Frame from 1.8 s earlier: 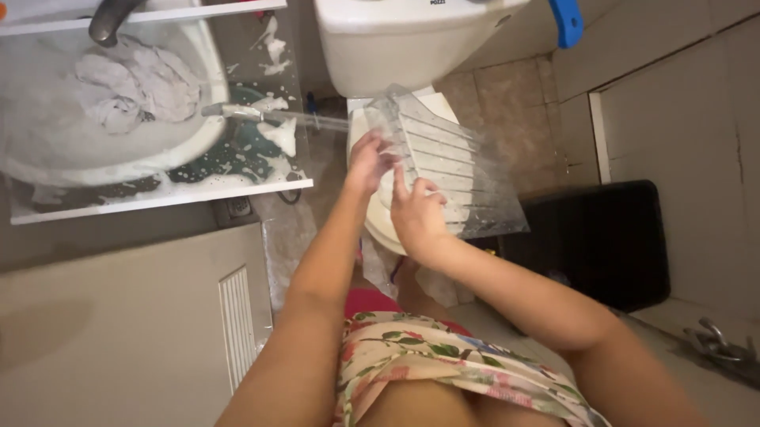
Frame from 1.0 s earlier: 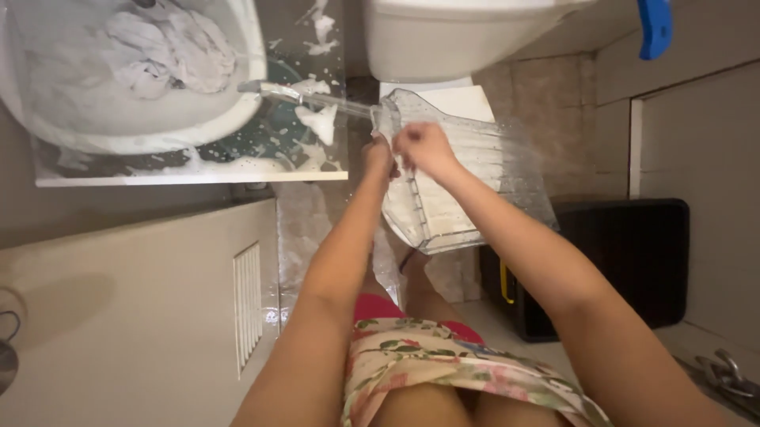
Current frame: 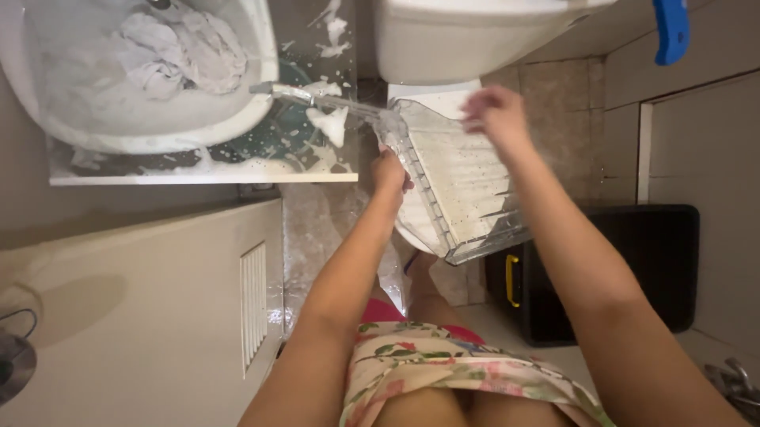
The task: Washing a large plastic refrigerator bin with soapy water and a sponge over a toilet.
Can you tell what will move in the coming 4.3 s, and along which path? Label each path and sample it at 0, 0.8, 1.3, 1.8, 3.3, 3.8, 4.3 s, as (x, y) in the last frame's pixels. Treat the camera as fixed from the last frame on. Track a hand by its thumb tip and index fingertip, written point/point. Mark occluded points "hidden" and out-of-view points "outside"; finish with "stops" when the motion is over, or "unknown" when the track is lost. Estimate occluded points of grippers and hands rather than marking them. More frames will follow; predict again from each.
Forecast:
clear ribbed plastic refrigerator bin: (465, 180) (476, 169) (487, 141) (489, 143) (511, 189) (503, 215) (504, 219)
left hand: (383, 144)/(403, 161) (384, 133)/(392, 143) (381, 135)/(387, 136) (377, 136)/(375, 128) (374, 156)/(382, 161) (412, 129)/(419, 130) (407, 123)/(414, 124)
right hand: (472, 105)/(467, 100) (500, 202)/(475, 198) (466, 138)/(460, 141) (456, 136)/(448, 137) (536, 232)/(535, 209) (520, 273)/(517, 235) (561, 300)/(536, 260)

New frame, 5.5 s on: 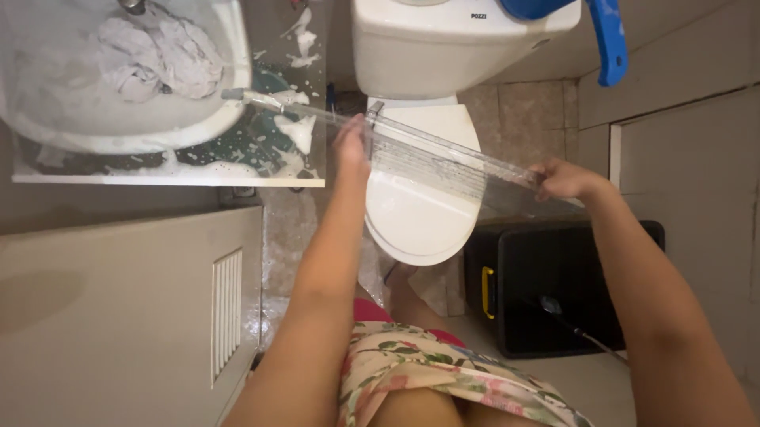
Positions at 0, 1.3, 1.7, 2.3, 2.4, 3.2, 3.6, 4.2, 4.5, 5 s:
clear ribbed plastic refrigerator bin: (465, 172) (479, 166) (498, 159) (466, 180) (458, 175) (487, 169) (471, 166) (463, 166) (444, 166) (465, 186)
left hand: (359, 126)/(359, 114) (336, 164)/(351, 159) (355, 131)/(372, 125) (343, 153)/(354, 157) (344, 153)/(354, 154) (376, 196)/(376, 185) (360, 225)/(361, 216) (359, 231)/(356, 218) (356, 226)/(351, 207) (356, 231)/(354, 216)
right hand: (539, 198)/(529, 174) (586, 219)/(557, 200) (606, 228)/(580, 209) (565, 211)/(548, 208) (552, 209)/(538, 201) (531, 228)/(515, 208) (405, 151)/(404, 153) (448, 116)/(445, 120) (567, 165)/(581, 148) (594, 190)/(564, 190)

